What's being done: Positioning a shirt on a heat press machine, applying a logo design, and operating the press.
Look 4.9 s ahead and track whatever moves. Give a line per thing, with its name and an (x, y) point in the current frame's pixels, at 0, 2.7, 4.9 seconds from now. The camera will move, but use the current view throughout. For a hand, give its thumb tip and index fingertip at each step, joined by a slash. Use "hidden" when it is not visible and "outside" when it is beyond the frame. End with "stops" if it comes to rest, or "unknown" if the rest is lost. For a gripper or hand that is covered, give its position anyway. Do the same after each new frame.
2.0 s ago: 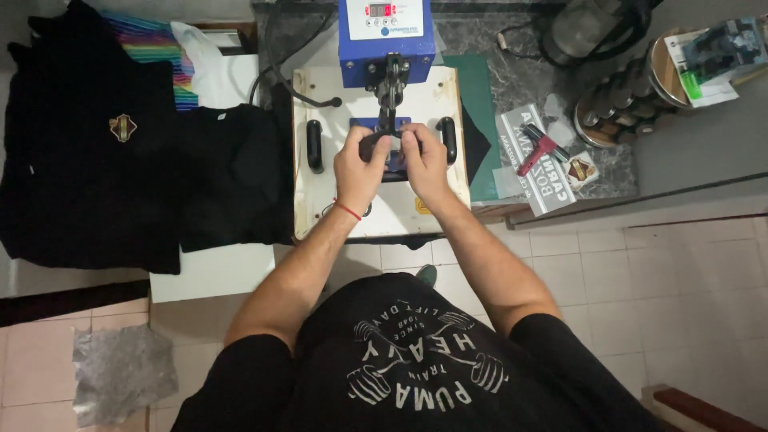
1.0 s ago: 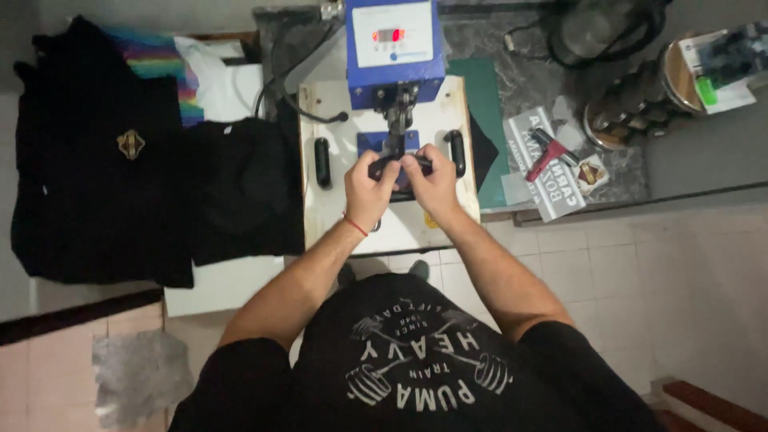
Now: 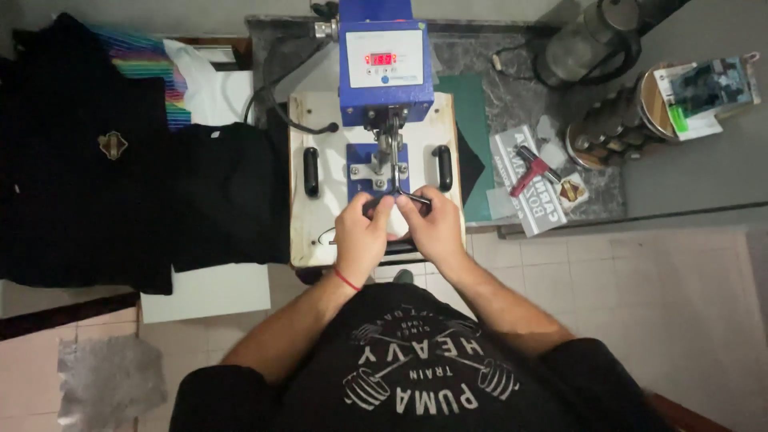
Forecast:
blue and white heat press head: (377, 156) (375, 165) (447, 84)
left hand: (393, 196)/(384, 212) (365, 14)/(371, 25) unknown
right hand: (399, 198)/(412, 208) (473, 63)/(473, 64) (469, 154)/(452, 127)

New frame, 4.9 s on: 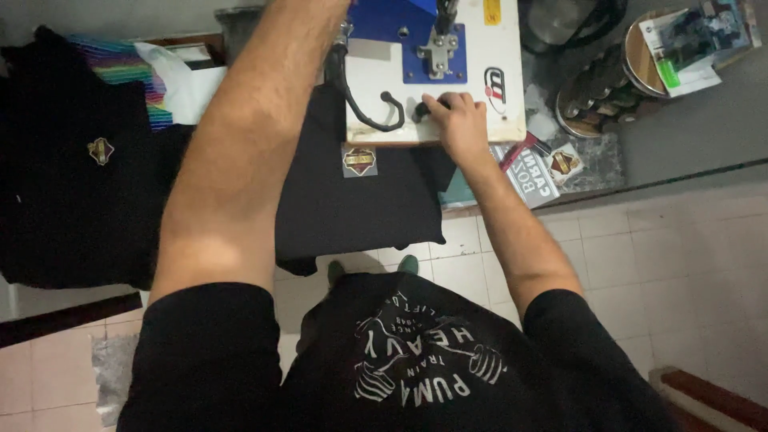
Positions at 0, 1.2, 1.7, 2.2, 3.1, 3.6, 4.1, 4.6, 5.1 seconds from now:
blue and white heat press head: (432, 54) (431, 36) (427, 53) (422, 75) stops
red-handled squeegee: (523, 146) (523, 146) (523, 146) (520, 145) (395, 188) (353, 160) stops
right hand: (447, 122)/(425, 95) (446, 89)/(429, 63) (463, 166)/(462, 158) (500, 157)/(521, 152) (403, 208)/(407, 189) (363, 180)/(364, 168) (364, 184)/(364, 170) stops

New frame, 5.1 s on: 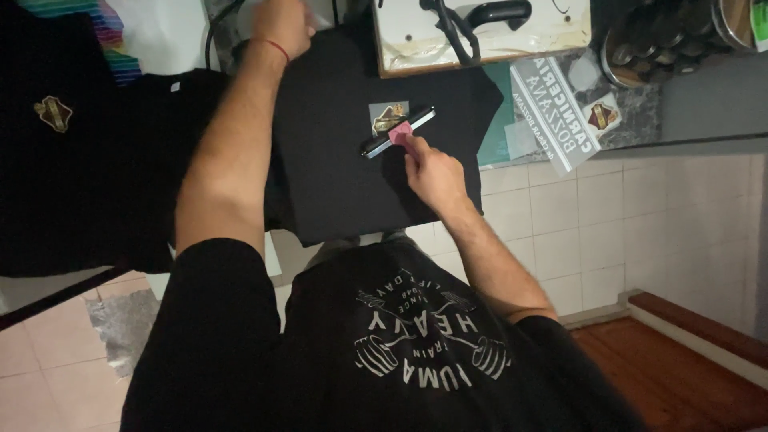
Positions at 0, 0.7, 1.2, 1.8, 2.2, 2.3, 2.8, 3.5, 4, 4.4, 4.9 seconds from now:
red-handled squeegee: (400, 134) (400, 136) (399, 134) (399, 127) (389, 117) (384, 111) (391, 122) (378, 105) (399, 133) (394, 133) (381, 105)
left hand: (308, 31)/(304, 31) (304, 15)/(307, 5) (309, 26)/(308, 26) (257, 52)/(245, 40) (310, 195)/(306, 185) (320, 198)/(315, 187) (331, 211)/(321, 191) (334, 210)/(322, 187) (328, 207)/(322, 192) (335, 209)/(330, 198) (342, 208)/(337, 201)
right hand: (410, 160)/(408, 140) (409, 160)/(408, 143) (408, 160)/(408, 142) (406, 154)/(410, 137) (395, 137)/(398, 123) (391, 131)/(395, 117) (398, 139)/(400, 123) (387, 124)/(389, 108) (405, 150)/(407, 137) (401, 150)/(407, 136) (387, 125)/(390, 110)

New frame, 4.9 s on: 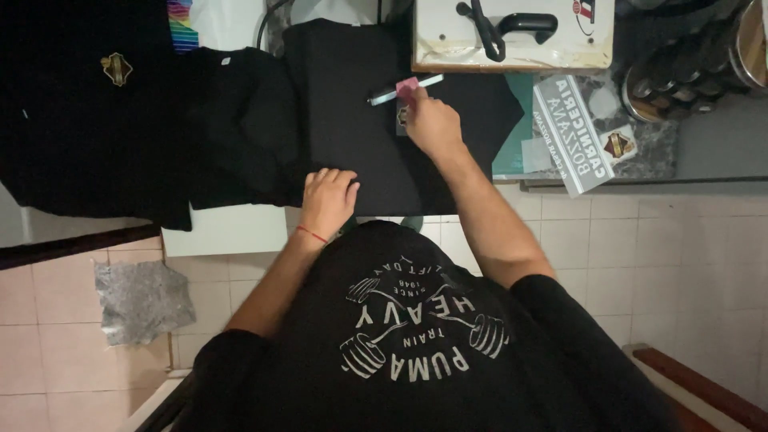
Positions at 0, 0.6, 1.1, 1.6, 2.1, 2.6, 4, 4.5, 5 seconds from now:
black T-shirt with logo: (386, 122) (386, 122) (386, 122) (386, 122) (386, 122) (386, 122) (386, 122) (386, 122) (398, 137)
red-handled squeegee: (408, 90) (409, 95) (420, 125) (429, 145) (408, 93) (543, 156) (550, 118) stops
clear square transfer film: (410, 116) (410, 116) (410, 116) (410, 116) (410, 116) (410, 116) (452, 140) (525, 134) (512, 157)
left hand: (357, 185)/(354, 178) (359, 181)/(356, 174) (355, 181)/(351, 174) (355, 179)/(352, 173) (365, 174)/(361, 165) (400, 109)/(400, 101) (454, 173)/(456, 177) (317, 159)/(304, 159) (322, 193)/(318, 194)
right hand: (410, 113)/(416, 101) (414, 121)/(418, 106) (425, 145)/(429, 133) (430, 163)/(437, 151) (413, 115)/(418, 99) (536, 169)/(545, 160) (473, 181)/(474, 155) (531, 160)/(543, 131) (486, 223)/(489, 230)

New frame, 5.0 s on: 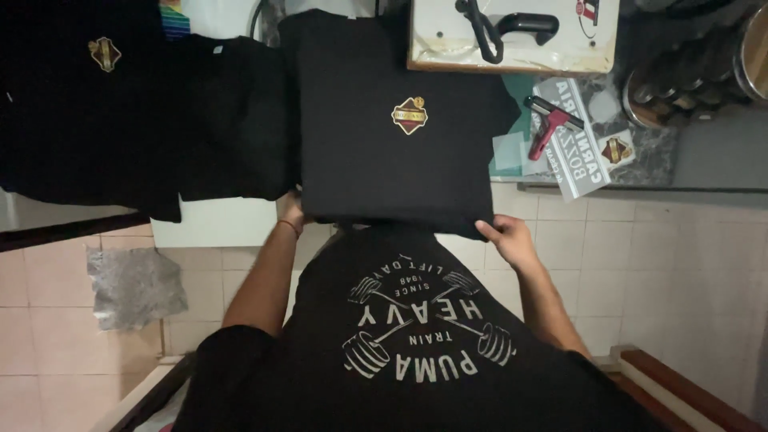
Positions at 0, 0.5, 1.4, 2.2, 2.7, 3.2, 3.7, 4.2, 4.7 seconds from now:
black T-shirt with logo: (394, 130) (387, 137) (252, 277) (91, 129) (127, 128) stops
plain black T-shirt: (230, 118) (230, 118) (230, 118) (230, 118) (263, 93) (279, 106) (203, 106) (286, 188) (403, 247)
left hand: (315, 184)/(311, 185) (231, 179)/(225, 185) unknown
right hand: (479, 221)/(482, 228) (503, 227)/(516, 218) (483, 150)/(490, 134) unknown

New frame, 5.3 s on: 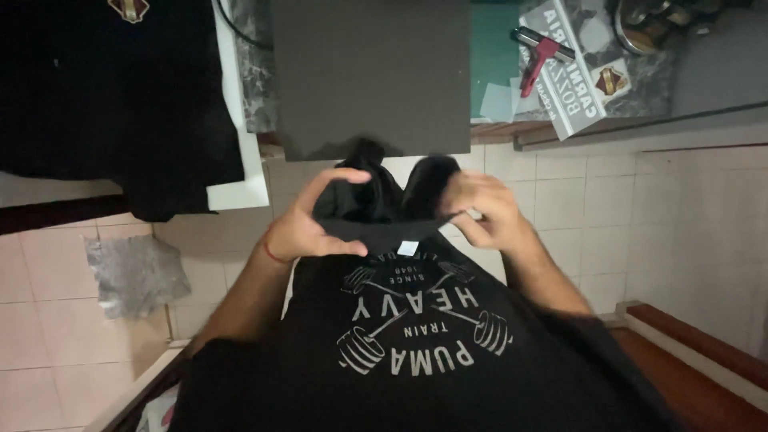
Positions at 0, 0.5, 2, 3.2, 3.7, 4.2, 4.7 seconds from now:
plain black T-shirt: (390, 210) (374, 211) (390, 159) (394, 182) (364, 197) (342, 133) (348, 40)
left hand: (359, 251)/(357, 179) (338, 251)/(321, 247) (225, 170)/(224, 189) (230, 202)/(219, 189) (113, 182)/(123, 183) outside outside
right hand: (444, 221)/(443, 218) (426, 236)/(448, 221) (570, 139)/(569, 132) (576, 147)/(581, 143) (588, 168)/(579, 165) (638, 90)/(653, 80) (524, 43)/(520, 33)

